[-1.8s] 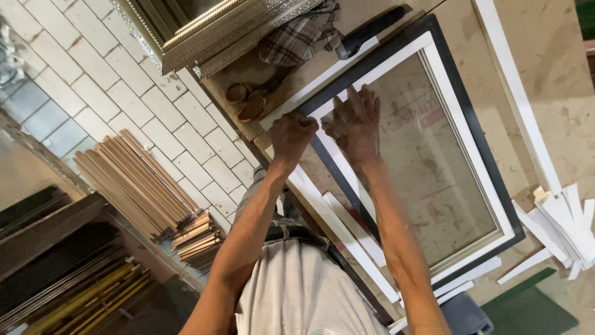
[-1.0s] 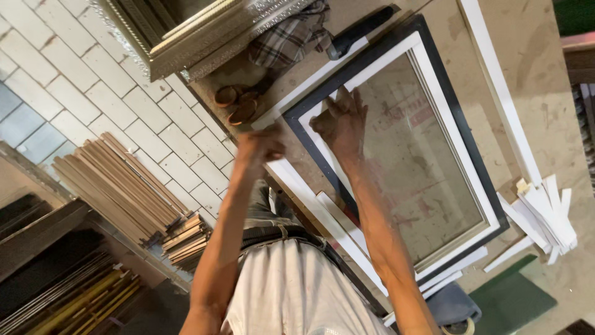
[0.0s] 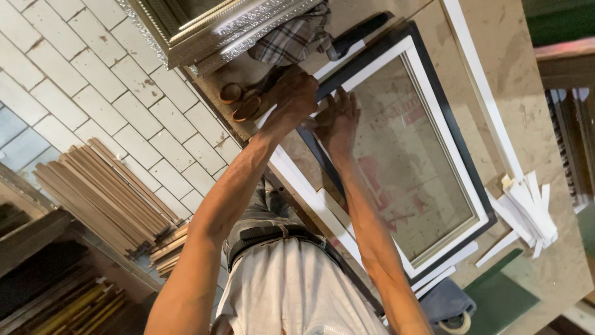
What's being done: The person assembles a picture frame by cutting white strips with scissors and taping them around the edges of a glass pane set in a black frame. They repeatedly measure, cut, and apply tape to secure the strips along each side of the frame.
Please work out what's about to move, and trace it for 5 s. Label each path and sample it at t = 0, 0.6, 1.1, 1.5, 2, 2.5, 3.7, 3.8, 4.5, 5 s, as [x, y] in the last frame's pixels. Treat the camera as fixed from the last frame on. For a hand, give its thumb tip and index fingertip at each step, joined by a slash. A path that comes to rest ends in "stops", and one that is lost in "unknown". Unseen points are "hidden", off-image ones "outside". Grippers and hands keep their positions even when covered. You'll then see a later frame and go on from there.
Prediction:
blue-grey tape dispenser: [448, 305] [448, 305] [425, 303] [422, 299] [422, 303] [411, 297] [435, 314] [441, 321] [449, 328] [449, 328]
left hand: [312, 104]/[312, 89] [288, 90]/[286, 74] [385, 229]/[395, 215] [378, 237]/[387, 231] [382, 254]/[391, 250] [390, 271]/[400, 266] [400, 313]/[420, 327] [399, 324]/outside [434, 241]/[438, 235] [402, 93]/[417, 46]
right hand: [303, 126]/[327, 92] [397, 248]/[412, 246] outside/[417, 326] [408, 324]/[409, 318] [395, 331]/[392, 330] outside/[394, 333] [398, 324]/[394, 323] [395, 332]/[389, 328] [418, 234]/[417, 226] [394, 129]/[417, 117]

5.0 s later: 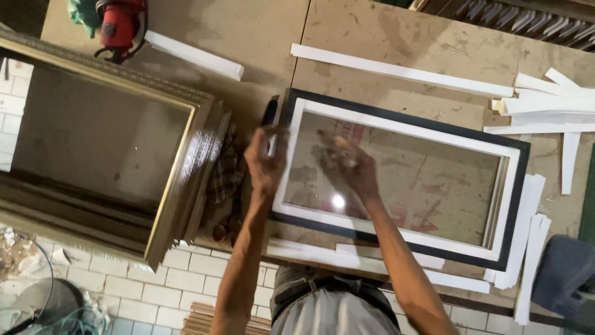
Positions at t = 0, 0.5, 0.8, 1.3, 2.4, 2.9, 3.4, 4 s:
left hand: [288, 154]/[265, 126] [300, 101]/[295, 68] [301, 104]/[295, 71] [309, 96]/[309, 97] [299, 117]/[305, 106] [302, 116]/[309, 104] [298, 107]/[302, 92] [313, 167]/[310, 156]
right hand: [334, 158]/[341, 137] [300, 147]/[305, 117] [301, 149]/[302, 121] [299, 148]/[302, 120] [299, 150]/[299, 119] [301, 150]/[299, 119] [298, 143]/[296, 113] [429, 247]/[425, 234]

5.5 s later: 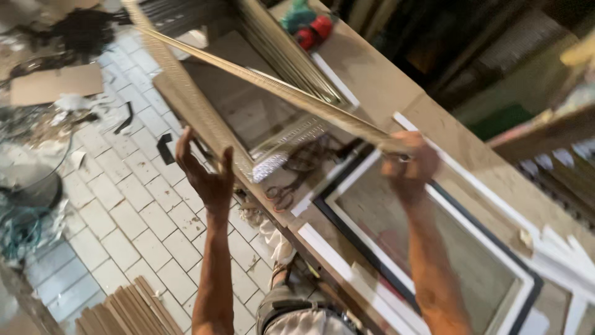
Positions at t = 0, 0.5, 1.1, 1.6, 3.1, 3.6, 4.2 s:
gold picture frame with black back: [260, 102] [410, 222] [448, 247] [420, 244] [409, 239] [409, 239] [411, 232]
left hand: [231, 148]/[189, 133] [287, 134]/[250, 97] [331, 192]/[318, 178] [326, 206]/[319, 190] [312, 224]/[308, 194] [313, 222]/[310, 197] [383, 268]/[393, 248]
right hand: [390, 144]/[396, 144] outside [544, 322]/[549, 325] [522, 321]/[544, 326] outside outside outside

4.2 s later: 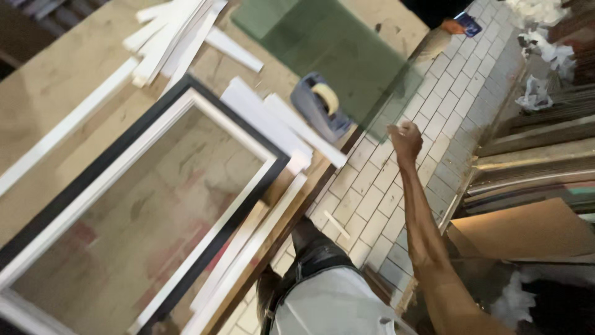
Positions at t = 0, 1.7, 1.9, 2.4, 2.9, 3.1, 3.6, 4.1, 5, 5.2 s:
gold picture frame with black back: [130, 223] [119, 247] [119, 247] [128, 235] [128, 231] [129, 230] [127, 234] [131, 231] [133, 230] [135, 222]
left hand: [173, 279]/[143, 274] outside outside outside [41, 326]/outside [51, 322]/outside outside outside outside outside
right hand: [389, 124]/[402, 125] [414, 55]/[411, 58] [322, 74]/[324, 79] [249, 130]/[243, 119] [247, 130]/[241, 119] [244, 129]/[238, 119] [241, 125]/[236, 113] [248, 132]/[243, 120] [275, 153]/[273, 133] [273, 156]/[274, 139]

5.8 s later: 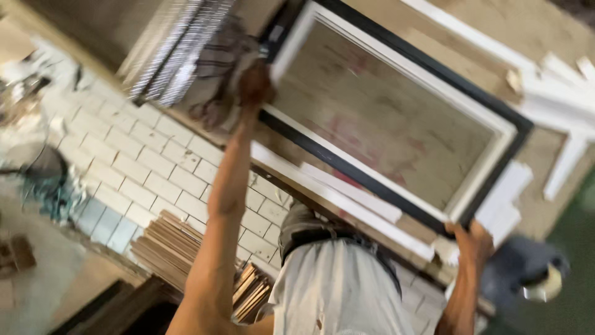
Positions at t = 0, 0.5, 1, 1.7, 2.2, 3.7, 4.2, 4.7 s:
gold picture frame with black back: [387, 110] [385, 115] [377, 108] [365, 102] [385, 105] [378, 102] [376, 111] [381, 112]
plaid cloth: [221, 51] [220, 48] [319, 133] [294, 127] [319, 27] [227, 51] [240, 43] [240, 43]
left hand: [273, 54]/[265, 45] [219, 56]/[208, 41] [339, 146]/[341, 138] [251, 73]/[255, 71] [255, 88]/[251, 88] [236, 64]/[227, 42] [262, 123]/[241, 88] [244, 124]/[231, 105]
right hand: [446, 223]/[459, 225] [465, 198]/[479, 192] [356, 118]/[350, 114] [296, 157]/[296, 138] [323, 49]/[325, 29] [251, 65]/[258, 41] [436, 247]/[465, 237] [428, 241]/[443, 251]

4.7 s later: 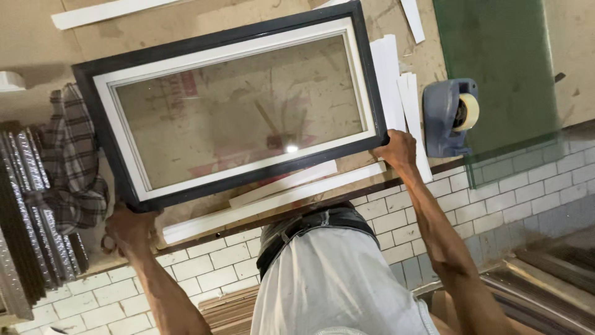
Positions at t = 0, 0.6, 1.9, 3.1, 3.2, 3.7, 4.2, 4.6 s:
long white strip: [277, 201] [277, 201] [275, 200] [283, 202] [296, 194] [266, 177] [266, 67] [238, 54]
left hand: [159, 210]/[133, 208] [149, 190]/[132, 194] [297, 199]/[295, 186] [301, 206]/[295, 193] [292, 206]/[288, 192] [243, 190]/[240, 183] [106, 94]/[106, 93] [139, 86]/[118, 75]
right hand: [376, 151]/[391, 148] [374, 144]/[389, 137] [368, 175]/[363, 163] [389, 171]/[385, 165] [394, 164]/[389, 158] [391, 123]/[387, 119] [378, 39]/[377, 38] [353, 23]/[354, 19]

